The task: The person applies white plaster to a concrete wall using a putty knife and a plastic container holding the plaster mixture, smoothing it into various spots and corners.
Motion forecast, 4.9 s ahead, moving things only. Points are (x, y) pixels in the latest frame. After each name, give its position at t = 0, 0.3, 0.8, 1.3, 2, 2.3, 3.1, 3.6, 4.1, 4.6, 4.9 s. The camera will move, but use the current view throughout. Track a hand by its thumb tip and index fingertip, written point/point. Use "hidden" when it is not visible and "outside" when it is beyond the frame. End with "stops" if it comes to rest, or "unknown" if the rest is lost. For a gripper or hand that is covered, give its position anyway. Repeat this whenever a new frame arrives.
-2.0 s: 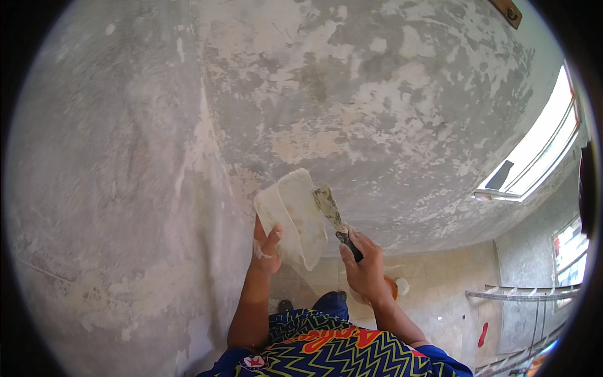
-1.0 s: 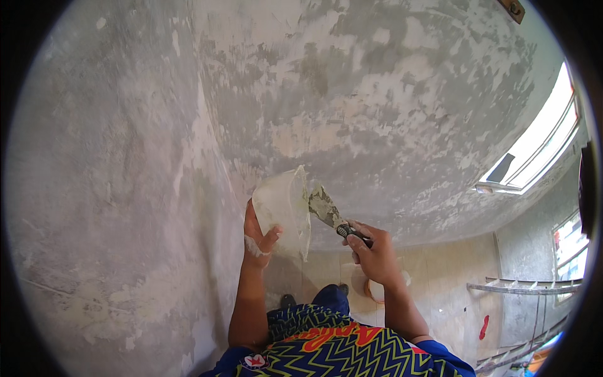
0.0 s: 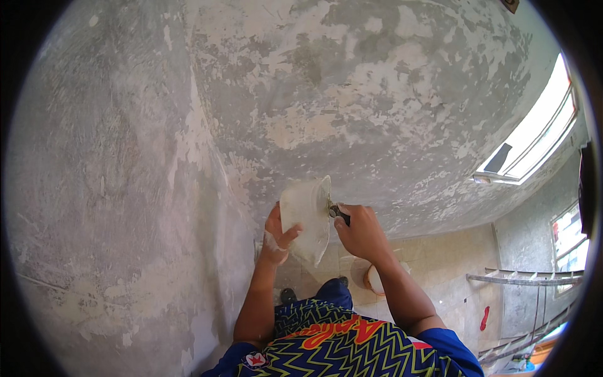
translucent white plastic plaster container: (305, 219) (302, 219) (284, 208) (310, 216) (385, 215) (399, 214) (428, 186) (425, 200) (427, 208) (421, 199) (401, 202)
putty knife with black and red handle: (333, 209) (330, 210) (347, 221) (361, 223) (438, 211) (448, 210) (454, 227) (465, 234) (450, 231) (439, 231) (441, 232)
left hand: (302, 226)/(294, 200) (298, 229)/(293, 202) (262, 217)/(270, 200) (290, 230)/(294, 205) (377, 218)/(372, 207) (394, 215)/(383, 206) (429, 188)/(414, 177) (419, 196)/(413, 183) (416, 201)/(422, 191) (412, 194)/(415, 179) (390, 197)/(398, 185)
right hand: (340, 218)/(342, 217) (338, 223)/(339, 220) (358, 240)/(355, 229) (364, 248)/(368, 229) (441, 225)/(435, 221) (453, 218)/(445, 215) (457, 238)/(453, 239) (469, 251)/(468, 235) (457, 250)/(451, 236) (442, 249)/(441, 235) (444, 251)/(444, 237)

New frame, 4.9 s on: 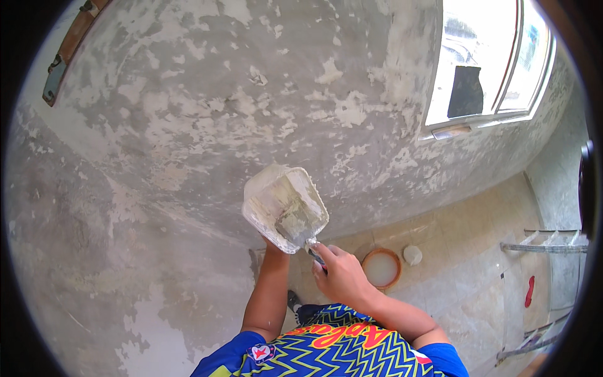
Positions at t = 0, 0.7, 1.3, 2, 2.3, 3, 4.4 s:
translucent white plastic plaster container: (284, 206) (309, 208) (219, 255) (157, 325) (157, 342) (171, 347) (181, 353)
putty knife with black and red handle: (307, 241) (309, 232) (248, 237) (168, 263) (128, 283) (115, 278) (158, 284)
left hand: (256, 208)/(280, 189) (280, 219)/(310, 206) (202, 271)/(212, 250) (154, 345)/(147, 327) (156, 364)/(148, 350) (167, 368)/(161, 353) (164, 357)/(168, 341)
right hand: (316, 266)/(315, 248) (310, 251)/(310, 228) (259, 252)/(255, 232) (174, 265)/(174, 269) (138, 288)/(131, 281) (127, 286)/(117, 275) (170, 297)/(164, 282)

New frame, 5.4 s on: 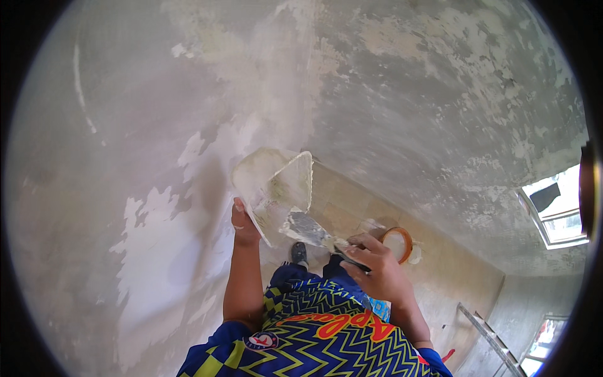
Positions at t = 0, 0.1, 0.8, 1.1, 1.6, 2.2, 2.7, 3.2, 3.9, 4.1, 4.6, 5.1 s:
translucent white plastic plaster container: (271, 191) (273, 192) (285, 191) (275, 184) (254, 174) (264, 163) (275, 175) (290, 185) (284, 183) (290, 188) (244, 190) (217, 226)
putty knife with black and red handle: (329, 241) (327, 239) (329, 224) (316, 217) (290, 216) (297, 198) (332, 205) (327, 193) (332, 187) (330, 184) (329, 162) (277, 158)
left hand: (230, 201)/(254, 177) (235, 202)/(261, 179) (247, 180)/(270, 160) (249, 176)/(275, 158) (227, 179)/(243, 157) (232, 177)/(252, 151) (244, 185)/(264, 156) (257, 193)/(279, 166) (250, 185)/(273, 162) (255, 188)/(278, 166) (210, 199)/(235, 170) (190, 228)/(201, 203)
right hand: (348, 266)/(346, 251) (347, 266)/(341, 253) (348, 257)/(342, 242) (328, 252)/(331, 242) (301, 250)/(303, 238) (310, 233)/(308, 211) (350, 221)/(350, 204) (345, 202)/(344, 198) (347, 198)/(345, 189) (348, 191)/(346, 183) (345, 178)/(333, 175) (273, 183)/(279, 165)

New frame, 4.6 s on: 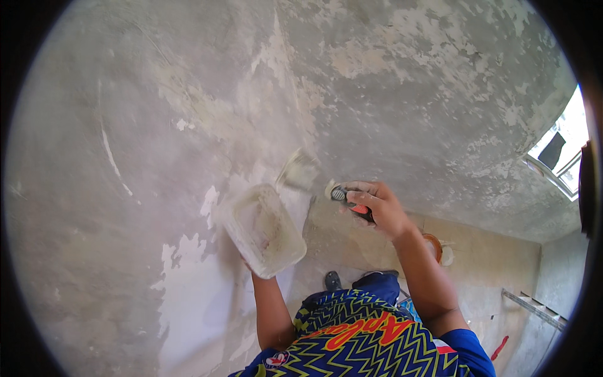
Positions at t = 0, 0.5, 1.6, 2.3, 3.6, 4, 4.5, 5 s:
translucent white plastic plaster container: (263, 229) (244, 265) (244, 268) hidden hidden hidden hidden hidden
putty knife with black and red handle: (329, 188) (288, 196) (286, 182) (289, 185) (278, 213) (257, 191) (282, 172) (283, 211)
left hand: (234, 242)/(252, 213) (220, 270)/(226, 247) (225, 278)/(232, 257) unknown
right hand: (345, 199)/(335, 199) (289, 219)/(291, 202) (285, 201)/(289, 190) (283, 208)/(291, 186) (279, 244)/(283, 214) (254, 223)/(264, 195) (277, 201)/(286, 173) (285, 240)/(290, 209)

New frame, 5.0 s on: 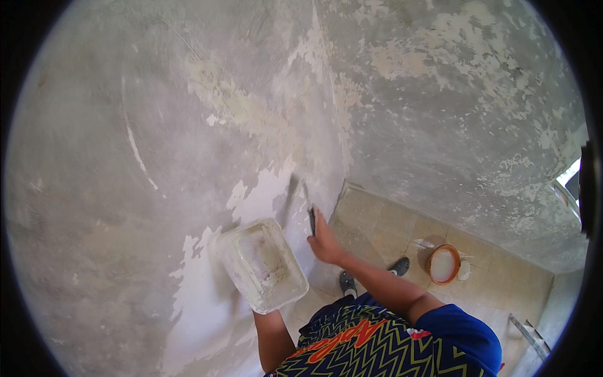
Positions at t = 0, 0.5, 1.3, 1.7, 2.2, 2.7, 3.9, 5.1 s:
translucent white plastic plaster container: hidden hidden hidden (274, 262) (282, 263) (303, 230) (298, 227) (292, 225)
putty knife with black and red handle: (310, 207) (293, 196) (303, 202) (327, 184) (315, 234) (403, 241) (332, 255) (334, 253)
right hand: (308, 236)/(316, 206) (287, 228)/(300, 201) (303, 228)/(310, 201) (326, 207)/(328, 190) (324, 254)/(322, 234) (399, 254)/(398, 239) (349, 283)/(345, 269) (346, 274)/(347, 254)

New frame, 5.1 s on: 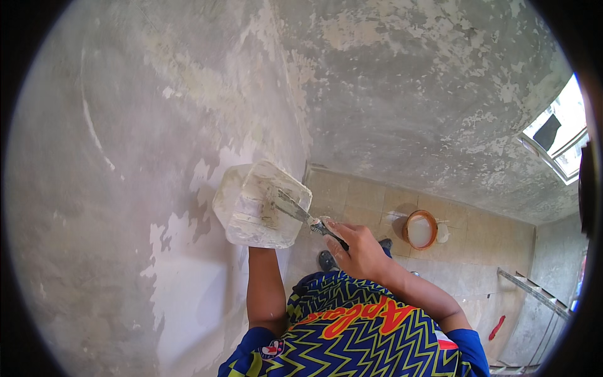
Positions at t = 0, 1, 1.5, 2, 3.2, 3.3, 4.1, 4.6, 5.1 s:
translucent white plastic plaster container: (262, 205) (253, 203) (256, 186) (283, 175) (244, 266) (244, 265) (246, 257) (248, 263) (251, 265)
putty knife with black and red handle: (312, 222) (299, 229) (293, 225) (300, 212) (281, 166) (281, 166) (287, 163) (286, 160) (273, 158)
left hand: (240, 199)/(258, 177) (222, 197)/(241, 173) (231, 180)/(247, 160) (256, 186)/(265, 163) (215, 273)/(225, 252) (215, 273)/(224, 252) (214, 263)/(223, 240) (217, 266)/(226, 245) (220, 272)/(231, 248)
right hand: (329, 242)/(326, 222) (317, 245)/(312, 239) (313, 234)/(304, 245) (319, 220)/(302, 233) (276, 187)/(284, 178) (275, 187)/(283, 177) (284, 185)/(284, 170) (276, 169)/(283, 164) (266, 166)/(272, 162)

